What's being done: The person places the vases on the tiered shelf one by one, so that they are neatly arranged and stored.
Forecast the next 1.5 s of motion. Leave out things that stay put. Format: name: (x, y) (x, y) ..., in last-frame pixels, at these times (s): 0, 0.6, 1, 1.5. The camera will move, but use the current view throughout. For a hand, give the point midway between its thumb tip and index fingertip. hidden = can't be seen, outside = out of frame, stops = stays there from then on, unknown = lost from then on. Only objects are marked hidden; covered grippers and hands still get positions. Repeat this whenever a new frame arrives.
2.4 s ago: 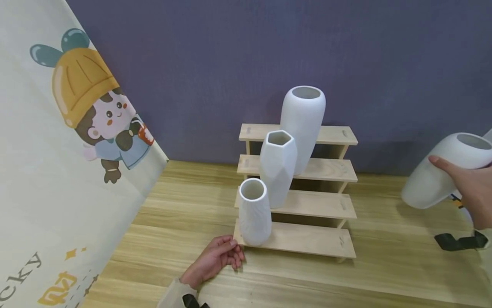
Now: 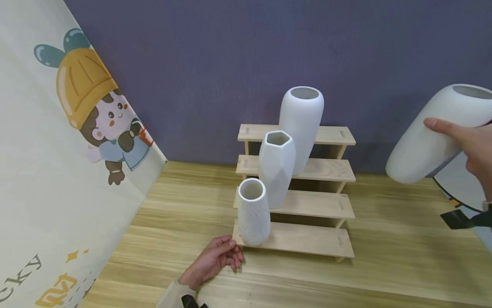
tall smooth white vase: (436, 133) (432, 121) (429, 109) (425, 90)
left hand: (238, 249) (238, 249) (239, 249) (247, 245)
right hand: (466, 108) (459, 94) (456, 82) (445, 63)

